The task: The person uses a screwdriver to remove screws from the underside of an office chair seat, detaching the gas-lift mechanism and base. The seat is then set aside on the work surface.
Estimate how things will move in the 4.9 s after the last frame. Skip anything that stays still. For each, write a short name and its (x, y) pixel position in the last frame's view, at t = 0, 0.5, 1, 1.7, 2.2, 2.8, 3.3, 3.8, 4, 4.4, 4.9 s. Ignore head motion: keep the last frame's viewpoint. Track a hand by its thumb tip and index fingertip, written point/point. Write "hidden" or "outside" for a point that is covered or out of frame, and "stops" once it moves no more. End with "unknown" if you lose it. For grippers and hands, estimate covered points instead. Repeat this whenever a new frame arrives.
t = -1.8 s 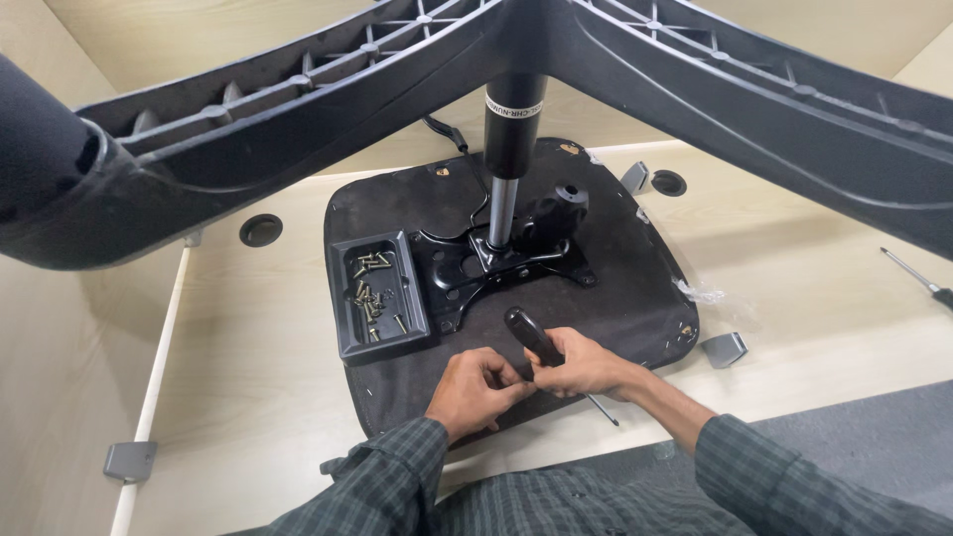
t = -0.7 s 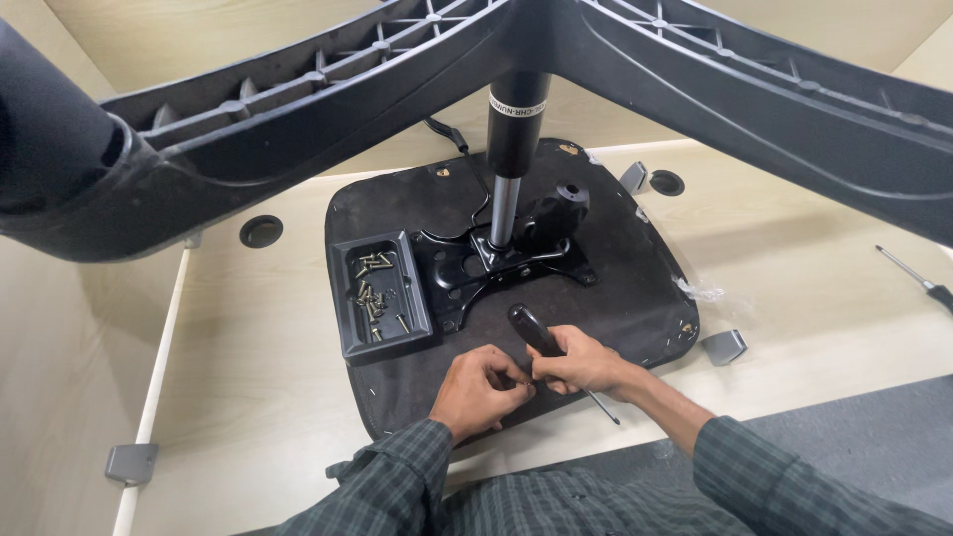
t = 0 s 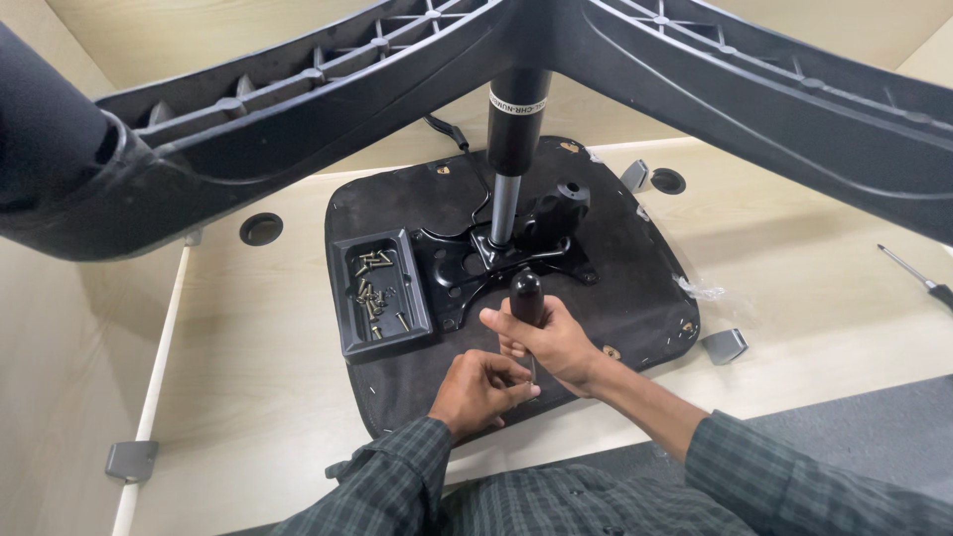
black-handled screwdriver: (529, 317) (534, 309) (551, 334) (534, 319) (532, 316) (542, 320) (541, 318) (553, 319) (592, 290) (547, 354) (553, 346)
right hand: (488, 316)/(519, 341) (492, 312)/(531, 334) (504, 330)/(543, 359) (501, 335)/(527, 341) (530, 354)/(519, 316) (539, 349)/(526, 312) (530, 347)/(522, 310) (527, 342)/(524, 300) (570, 288)/(567, 272) (524, 383)/(535, 367) (529, 386)/(534, 356)

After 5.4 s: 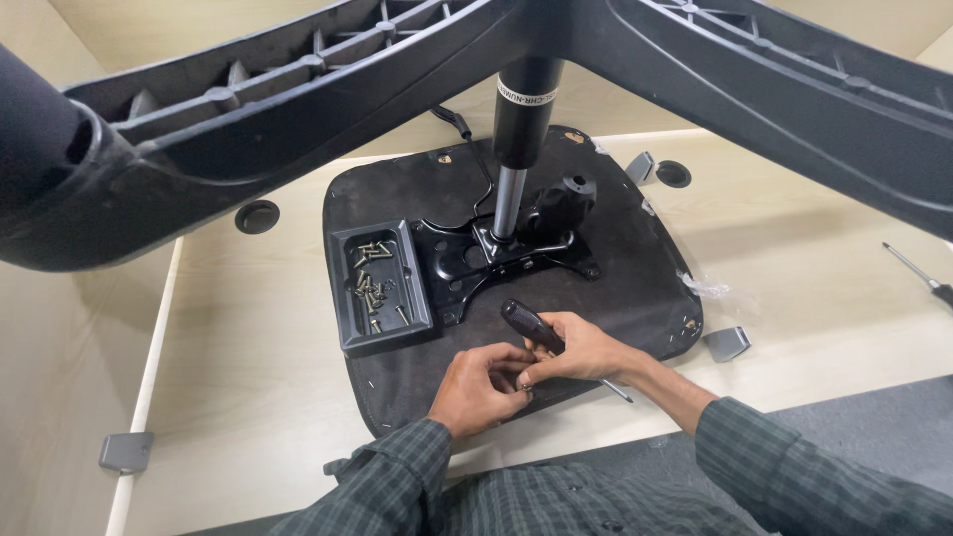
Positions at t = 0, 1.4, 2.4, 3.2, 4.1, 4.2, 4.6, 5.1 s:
black-handled screwdriver: (552, 341) (550, 340) (552, 340) (550, 342) (551, 342) (550, 341) (562, 297) (558, 316)
right hand: (525, 385)/(534, 354) (529, 378)/(533, 354) (528, 381)/(529, 352) (525, 382)/(525, 351) (524, 379)/(529, 353) (528, 383)/(530, 350) (538, 284)/(557, 307) (527, 300)/(558, 338)

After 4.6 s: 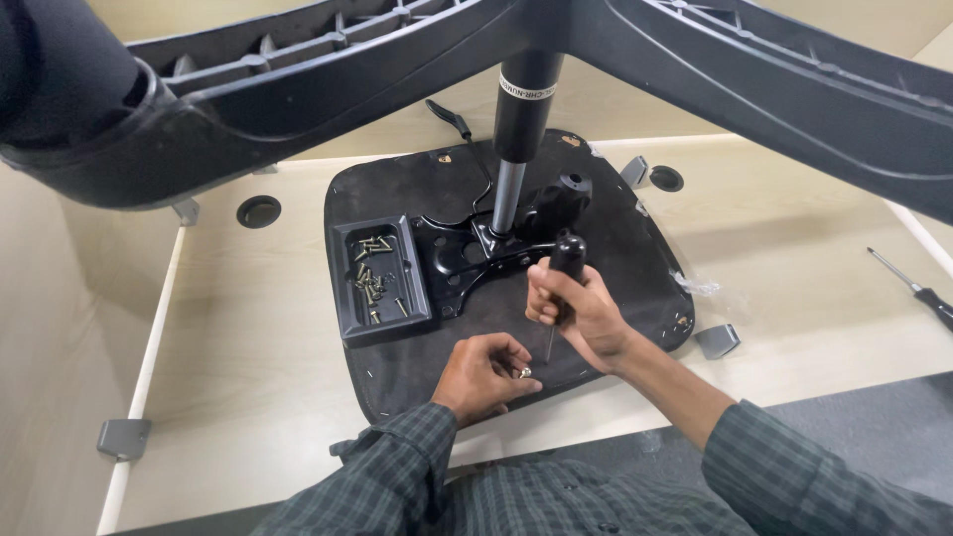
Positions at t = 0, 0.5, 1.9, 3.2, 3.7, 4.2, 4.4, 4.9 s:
black-handled screwdriver: (561, 286) (557, 302) (540, 315) (566, 316) (573, 316) (553, 305) (541, 304) (549, 306)
right hand: (538, 273)/(556, 296) (527, 286)/(557, 325) (506, 329)/(516, 337) (543, 334)/(555, 304) (534, 330)/(544, 314) (543, 335)/(534, 292) (531, 334)/(529, 292) (543, 331)/(527, 292)

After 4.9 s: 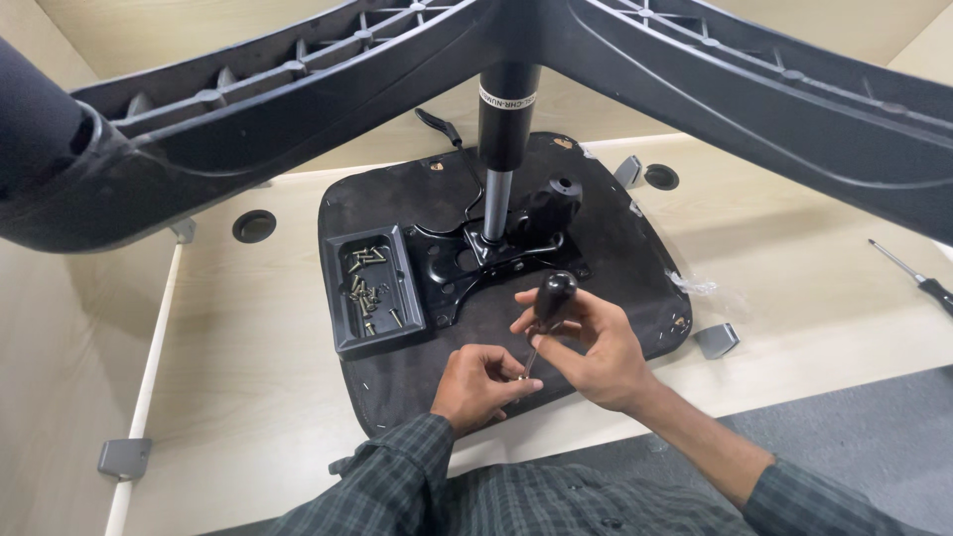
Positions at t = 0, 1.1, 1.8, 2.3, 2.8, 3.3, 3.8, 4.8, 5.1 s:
black-handled screwdriver: (546, 316) (532, 315) (555, 325) (552, 338) (552, 343) (551, 342) (549, 342) (549, 341) (550, 333)
small metal screw: (524, 378) (524, 379) (522, 378) (516, 357) (515, 354) (512, 351) (515, 351) (506, 350) (475, 304)
left hand: (536, 385)/(519, 384) (540, 388)/(517, 385) (539, 386)/(513, 384) (523, 358)/(514, 354) (511, 338)/(499, 343) (518, 345)/(502, 348) (517, 343)/(504, 345) (502, 336)/(500, 333) (477, 307)/(488, 307)
right hand: (541, 341)/(524, 302) (520, 341)/(519, 301) (518, 339)/(530, 333) (514, 349)/(535, 349) (513, 369)/(530, 353) (519, 367)/(531, 352) (515, 367)/(525, 353) (513, 355)/(523, 347) (516, 333)/(523, 337)

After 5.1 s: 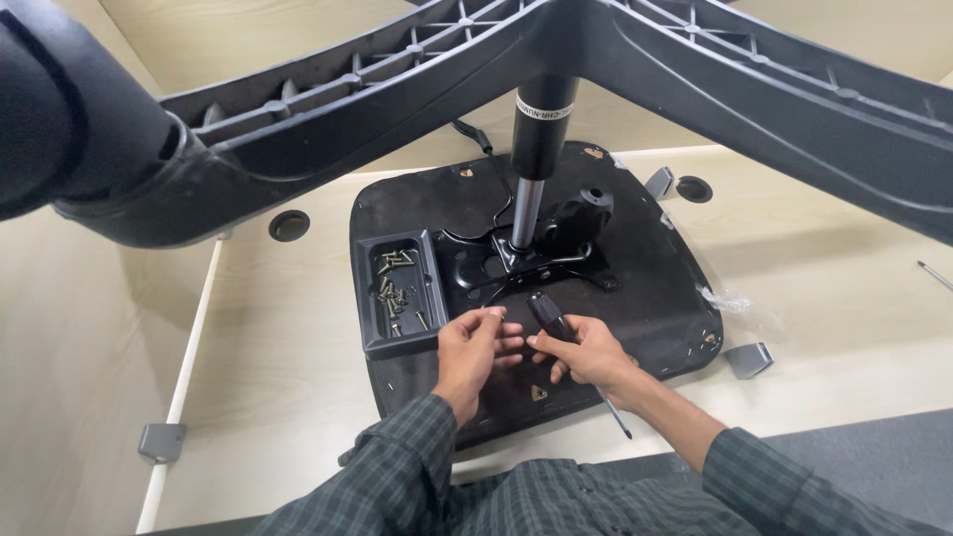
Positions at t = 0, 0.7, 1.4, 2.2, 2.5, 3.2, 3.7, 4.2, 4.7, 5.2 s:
black-handled screwdriver: (567, 341) (530, 312) (556, 334) (454, 315) (421, 317) (332, 359) (378, 345) (459, 335) (537, 332) (590, 304)
black plastic tray of screws: (401, 292) (401, 292) (401, 292) (382, 298) (348, 302) (270, 342) (257, 331) stops
left hand: (494, 313)/(506, 313) (396, 278)/(404, 271) (436, 318)/(466, 340) (374, 334)/(361, 326) (342, 343)/(337, 333) (251, 382)/(243, 375) (242, 372)/(203, 377) (324, 343)/(316, 330) (462, 357)/(448, 330) (491, 333)/(468, 302)
right hand: (533, 339)/(539, 343) (500, 318)/(504, 320) (519, 337)/(538, 343) (418, 330)/(438, 312) (386, 336)/(408, 319) (293, 375)/(314, 360) (345, 352)/(357, 349) (432, 340)/(440, 334) (514, 336)/(517, 332) (561, 303)/(573, 314)

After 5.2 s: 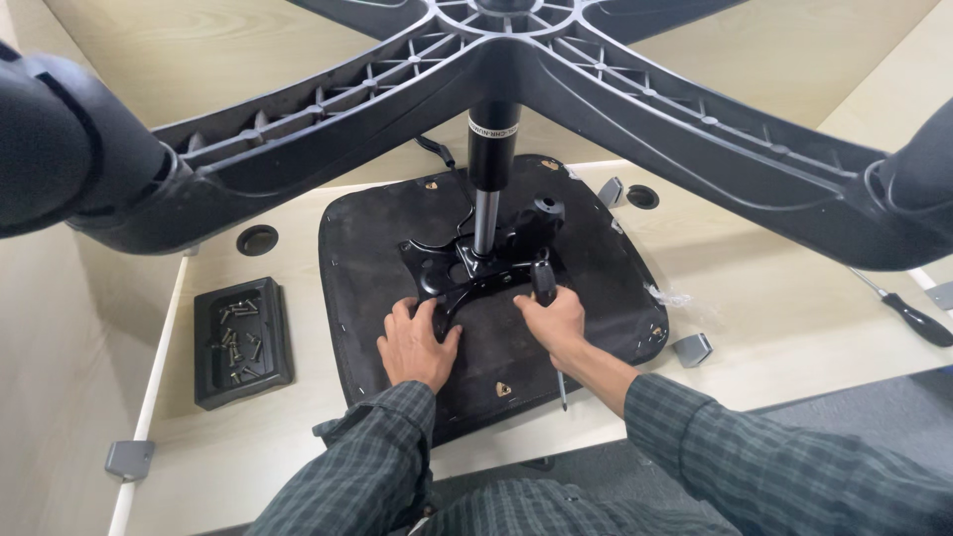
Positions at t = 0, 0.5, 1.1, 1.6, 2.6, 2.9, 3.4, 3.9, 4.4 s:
black-handled screwdriver: (546, 301) (569, 273) (552, 294) (521, 231) (555, 175) (596, 166) (717, 157) (770, 157) (784, 167)
wheeled chair base with gas lift and mounting plate: (493, 130) (493, 128) (499, 129) (491, 124) (532, 102) (573, 90) (701, 81) (761, 89) (768, 103)
left hand: (455, 332)/(433, 304) (451, 321)/(452, 302) (454, 330)/(449, 315) (484, 307)/(439, 267) (528, 202)/(509, 183) (564, 199)/(547, 174) (665, 183)/(649, 158) (709, 182)/(694, 157) (717, 202)/(703, 174)
right hand: (520, 301)/(532, 311) (545, 280)/(555, 285) (473, 229)/(536, 160) (446, 159)/(478, 150) (500, 116)/(514, 108) (541, 105)/(561, 77) (668, 97)/(680, 81) (717, 99)/(719, 93) (720, 115)/(722, 107)

